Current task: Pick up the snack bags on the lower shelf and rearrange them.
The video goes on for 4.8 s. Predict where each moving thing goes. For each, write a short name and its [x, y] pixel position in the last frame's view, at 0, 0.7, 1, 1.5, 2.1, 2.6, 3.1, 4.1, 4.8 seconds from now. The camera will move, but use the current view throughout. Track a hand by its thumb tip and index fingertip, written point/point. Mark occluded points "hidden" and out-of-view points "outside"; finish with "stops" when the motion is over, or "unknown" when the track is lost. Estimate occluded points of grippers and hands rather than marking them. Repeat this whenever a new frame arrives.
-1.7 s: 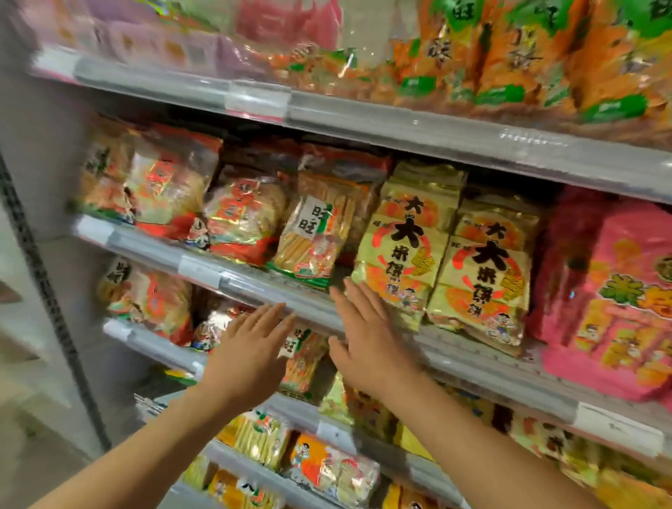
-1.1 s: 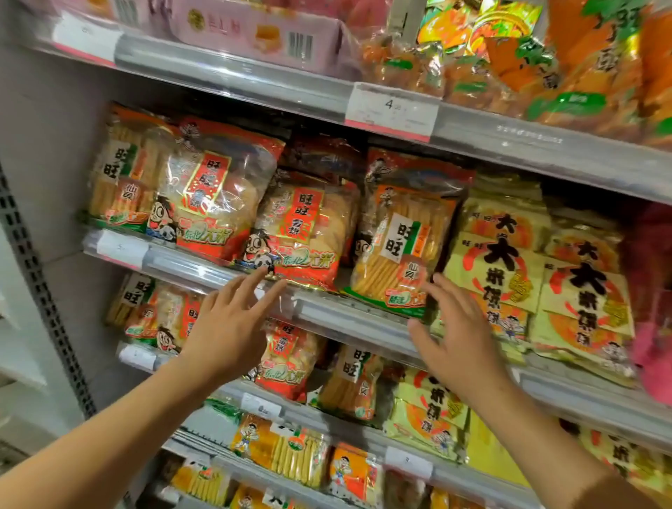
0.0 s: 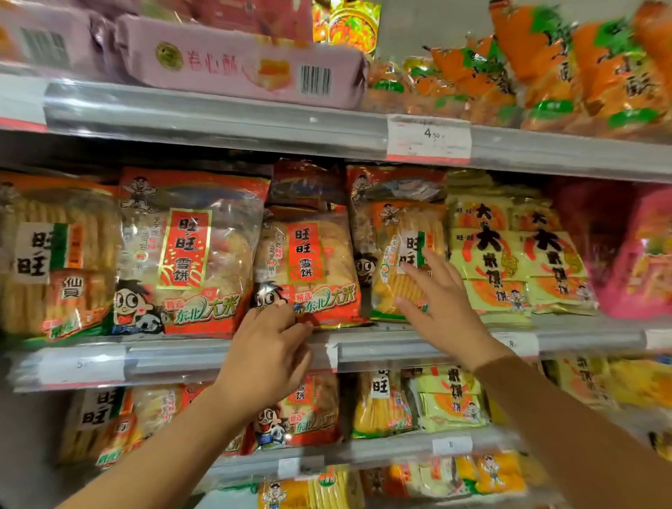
red and clear snow cracker bag: [189, 252] [193, 251] [196, 248] [189, 224] [28, 251] [34, 247] [44, 256] [343, 297] [407, 250]
green-trimmed senbei cracker bag: [407, 260] [408, 257] [409, 259] [404, 232] [207, 242] [205, 260] [221, 264] [177, 259] [177, 259]
left hand: [303, 348]/[298, 341] [225, 293]/[133, 284] [226, 294]/[158, 302] [216, 264]/[114, 229] outside outside outside [229, 337]/[240, 285] [334, 313]/[331, 279]
right hand: [398, 296]/[400, 261] [400, 285]/[422, 271] [400, 282]/[420, 265] [400, 261]/[433, 227] [196, 275]/[233, 253] [196, 292]/[215, 271] [206, 306]/[236, 266] [361, 360]/[360, 330] [444, 273]/[447, 258]

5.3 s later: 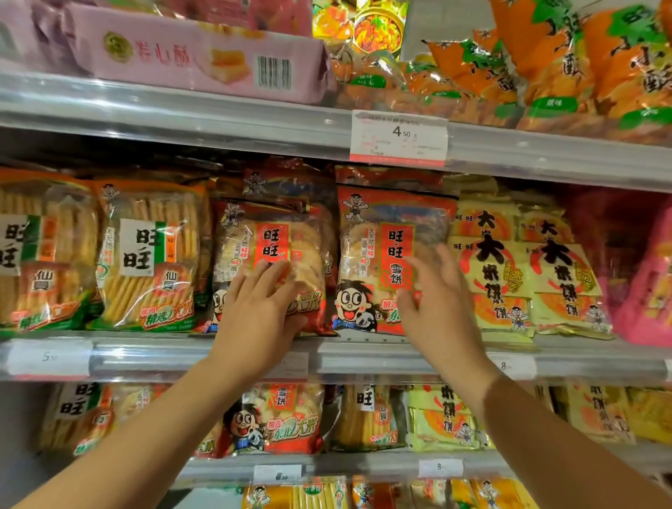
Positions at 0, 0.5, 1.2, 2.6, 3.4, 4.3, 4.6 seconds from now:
red and clear snow cracker bag: [394, 260] [390, 276] stops
red and clear snow cracker bag: [142, 409] [142, 409] [142, 409] [180, 410] [141, 450] outside outside
green-trimmed senbei cracker bag: [368, 417] [368, 417] hidden [361, 406] [339, 421] [170, 400] [172, 403]
left hand: [301, 321]/[303, 288] [299, 318]/[301, 286] [189, 381]/[229, 340] [185, 430]/[135, 421] [148, 499]/[95, 484] outside outside
right hand: [402, 286]/[407, 250] [382, 310]/[375, 275] [314, 404]/[297, 350] [348, 418]/[385, 402] [325, 448]/[346, 430] [153, 424]/[194, 403] [155, 433]/[196, 411]

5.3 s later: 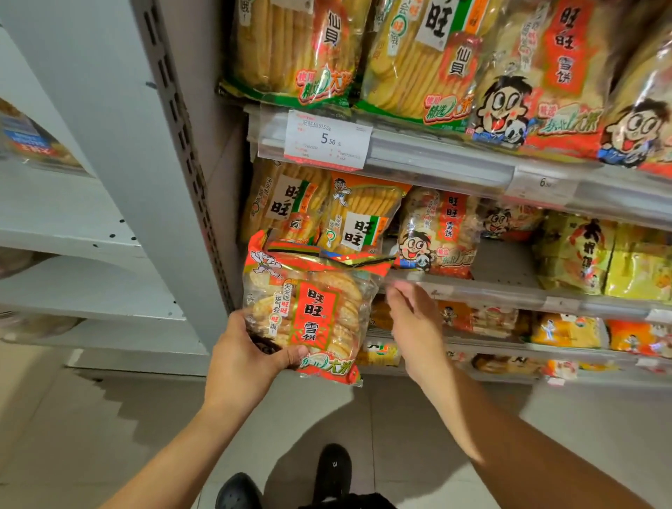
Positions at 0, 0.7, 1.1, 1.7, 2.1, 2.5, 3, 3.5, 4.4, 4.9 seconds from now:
red and clear snow cracker bag: [310, 310] [487, 311] [505, 262] [488, 254] [487, 254] [496, 251] [474, 248] stops
yellow rice roll snack bag: [638, 264] [638, 264] [638, 264] [638, 264] [638, 264] [638, 264] [638, 264] [638, 264] [641, 269] [665, 275]
left hand: [308, 351]/[265, 315] [487, 345]/[459, 298] [524, 285]/[510, 254] [501, 260]/[480, 232] [485, 265]/[479, 230] [494, 290]/[506, 240] [543, 314]/[544, 273] [647, 300]/[624, 264] [663, 292]/[628, 265] outside/[649, 283]
right hand: [388, 292]/[389, 284] [533, 342]/[544, 328] [566, 273]/[565, 261] [539, 250]/[540, 240] [542, 258]/[550, 240] [561, 280]/[561, 258] [660, 328]/[658, 310] outside outside outside

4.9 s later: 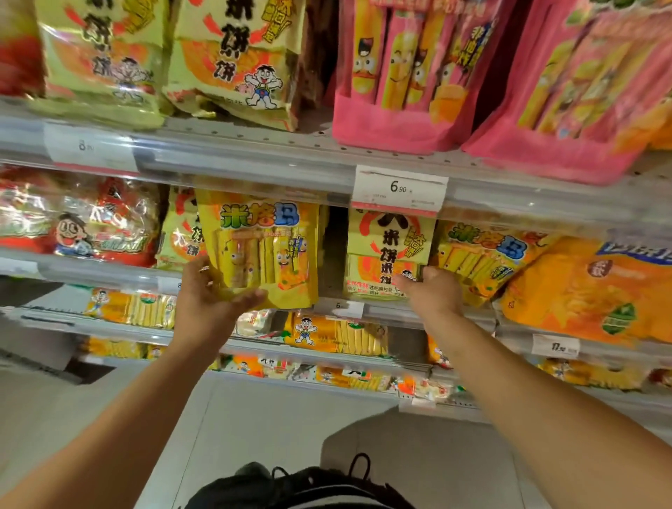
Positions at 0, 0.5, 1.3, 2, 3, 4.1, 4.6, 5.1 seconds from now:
yellow rice roll snack bag: [259, 247] [181, 246] [152, 246] [316, 272] [386, 246] [383, 248] [389, 238] [389, 238]
pale green rice cracker bag: [388, 252] [325, 237] [289, 237] [273, 237] stops
left hand: [265, 292]/[216, 255] [188, 305]/[143, 268] [149, 304]/[122, 277] [288, 322]/[263, 274] [364, 262]/[350, 246] [363, 247]/[347, 233] [284, 341]/[292, 290] [214, 362]/[213, 318]
right hand: [391, 272]/[406, 281] [331, 262]/[341, 263] [289, 258]/[321, 255] [312, 303]/[332, 289] [400, 260]/[412, 251] [407, 261]/[412, 265] [396, 329]/[392, 299] [356, 365]/[358, 323]

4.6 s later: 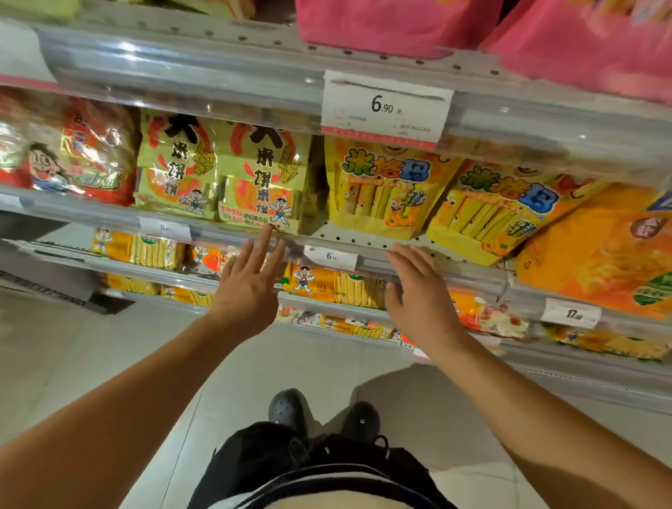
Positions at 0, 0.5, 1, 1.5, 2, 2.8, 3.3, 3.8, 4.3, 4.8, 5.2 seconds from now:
large red-orange snow cracker pack: [213, 259] [213, 259] [213, 259] [213, 259] [233, 245] [183, 299] [141, 386] outside outside outside outside
left hand: [271, 290]/[280, 237] [202, 306]/[202, 263] [99, 264]/[106, 214] [147, 315]/[157, 289] [208, 258]/[204, 239] [159, 303]/[152, 296] [127, 369]/[155, 336] outside/[319, 453] outside outside outside
right hand: [390, 285]/[390, 252] [346, 318]/[352, 276] [227, 290]/[230, 241] [213, 319]/[211, 293] [247, 253]/[283, 253] [217, 324]/[224, 316] [162, 461]/[191, 439] outside outside outside outside

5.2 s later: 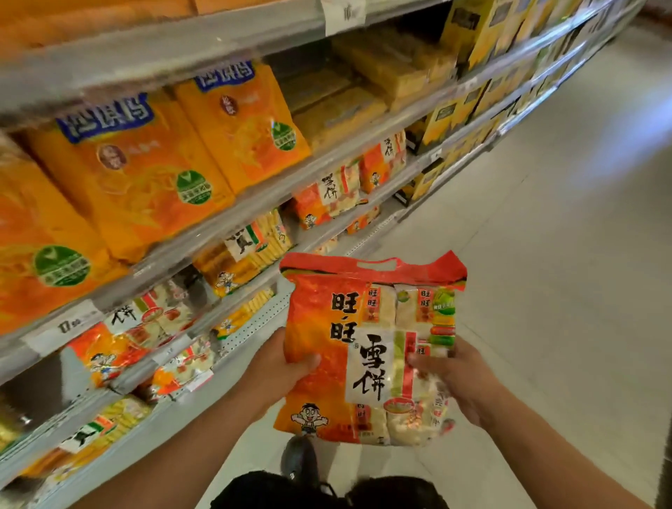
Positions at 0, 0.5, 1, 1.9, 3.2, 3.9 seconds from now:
large red-orange snow cracker pack: [370, 352] [354, 262] [345, 265] [339, 283] [242, 230] [240, 267]
large orange senbei cracker pack: [244, 250] [244, 250] [248, 246] [242, 359] [270, 367] [214, 460]
left hand: [324, 352]/[309, 333] [242, 280]/[217, 279] [220, 248]/[197, 259] [230, 387]/[212, 390] [275, 391]/[261, 398] outside
right hand: [408, 364]/[412, 342] [378, 277]/[374, 268] [372, 282]/[366, 274] [376, 285]/[364, 277] [273, 221]/[267, 214] [249, 395]/[238, 384]

